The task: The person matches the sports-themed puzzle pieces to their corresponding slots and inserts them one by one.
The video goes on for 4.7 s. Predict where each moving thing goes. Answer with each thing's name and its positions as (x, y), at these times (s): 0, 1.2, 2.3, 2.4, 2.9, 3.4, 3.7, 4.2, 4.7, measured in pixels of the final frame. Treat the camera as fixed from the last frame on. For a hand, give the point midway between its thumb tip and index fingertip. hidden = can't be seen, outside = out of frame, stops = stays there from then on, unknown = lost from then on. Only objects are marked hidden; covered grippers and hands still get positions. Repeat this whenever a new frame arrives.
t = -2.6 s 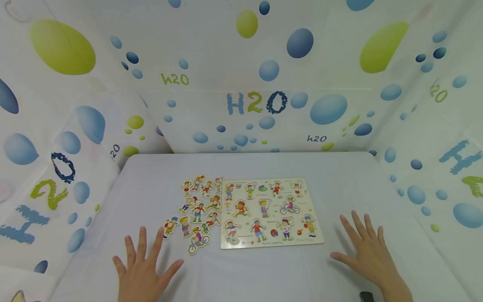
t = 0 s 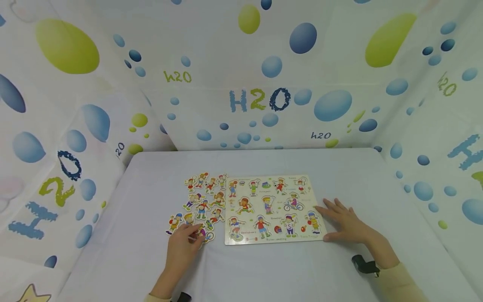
cyclist puzzle piece: (202, 234) (203, 233) (207, 228) (210, 225) (241, 207) (278, 198) (289, 196) (295, 199) (295, 203)
left hand: (197, 232) (198, 235) (201, 229) (205, 226) (236, 209) (272, 197) (284, 195) (289, 199) (289, 203)

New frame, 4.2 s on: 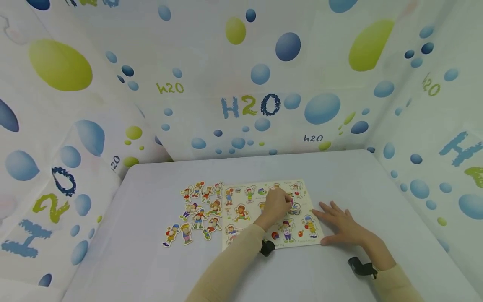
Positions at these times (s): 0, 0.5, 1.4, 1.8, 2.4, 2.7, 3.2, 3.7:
left hand: (285, 203) (285, 207) (284, 207) (284, 208) (281, 199) (275, 194) (236, 196) (174, 208)

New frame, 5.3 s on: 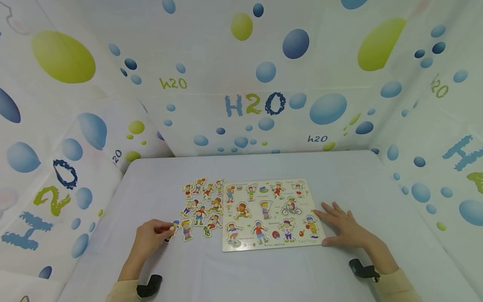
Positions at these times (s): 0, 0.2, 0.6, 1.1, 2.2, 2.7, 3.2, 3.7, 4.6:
puzzle piece of child in yellow shirt and blue headgear: (172, 229) (172, 229) (172, 229) (173, 226) (253, 208) (288, 211) (314, 218) (314, 225) (314, 225)
left hand: (166, 229) (166, 229) (166, 230) (170, 226) (250, 207) (285, 211) (310, 216) (311, 221) (309, 228)

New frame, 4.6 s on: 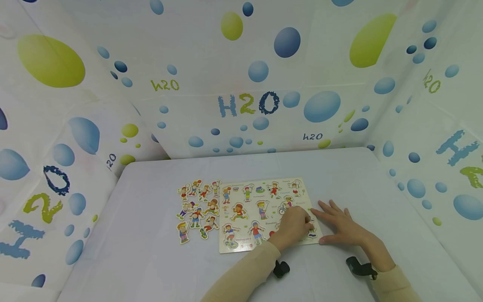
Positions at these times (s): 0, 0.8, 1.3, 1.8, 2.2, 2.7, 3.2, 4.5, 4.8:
left hand: (305, 227) (304, 227) (304, 216) (277, 206) (239, 202) (194, 207) (173, 218) (179, 229) (180, 230)

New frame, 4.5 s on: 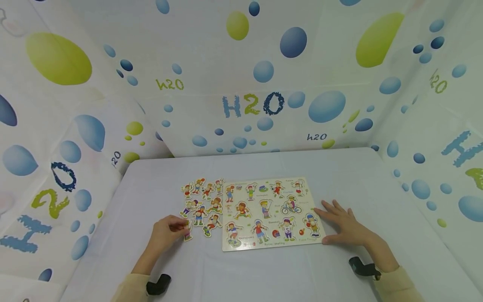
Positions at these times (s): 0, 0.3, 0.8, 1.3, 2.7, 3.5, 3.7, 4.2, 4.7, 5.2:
blond golfer puzzle piece: (186, 230) (187, 229) (186, 230) (186, 224) (262, 205) (267, 207) stops
left hand: (183, 227) (183, 228) (182, 229) (182, 222) (258, 202) (264, 205) stops

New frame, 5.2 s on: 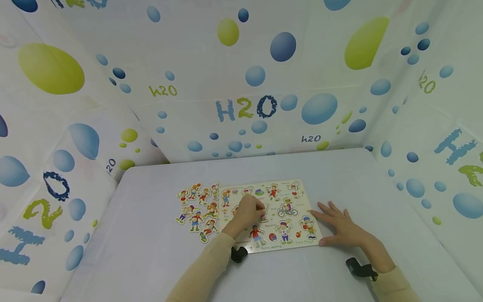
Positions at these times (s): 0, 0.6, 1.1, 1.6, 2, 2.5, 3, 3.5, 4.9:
puzzle piece of child in white jersey and purple cap: (186, 212) (186, 212) (186, 212) (186, 212) (186, 212) (186, 212) (186, 212) (187, 212) (206, 209)
left hand: (260, 210) (259, 211) (259, 206) (240, 199) (204, 195) (178, 205) (179, 212) (180, 213) (202, 207)

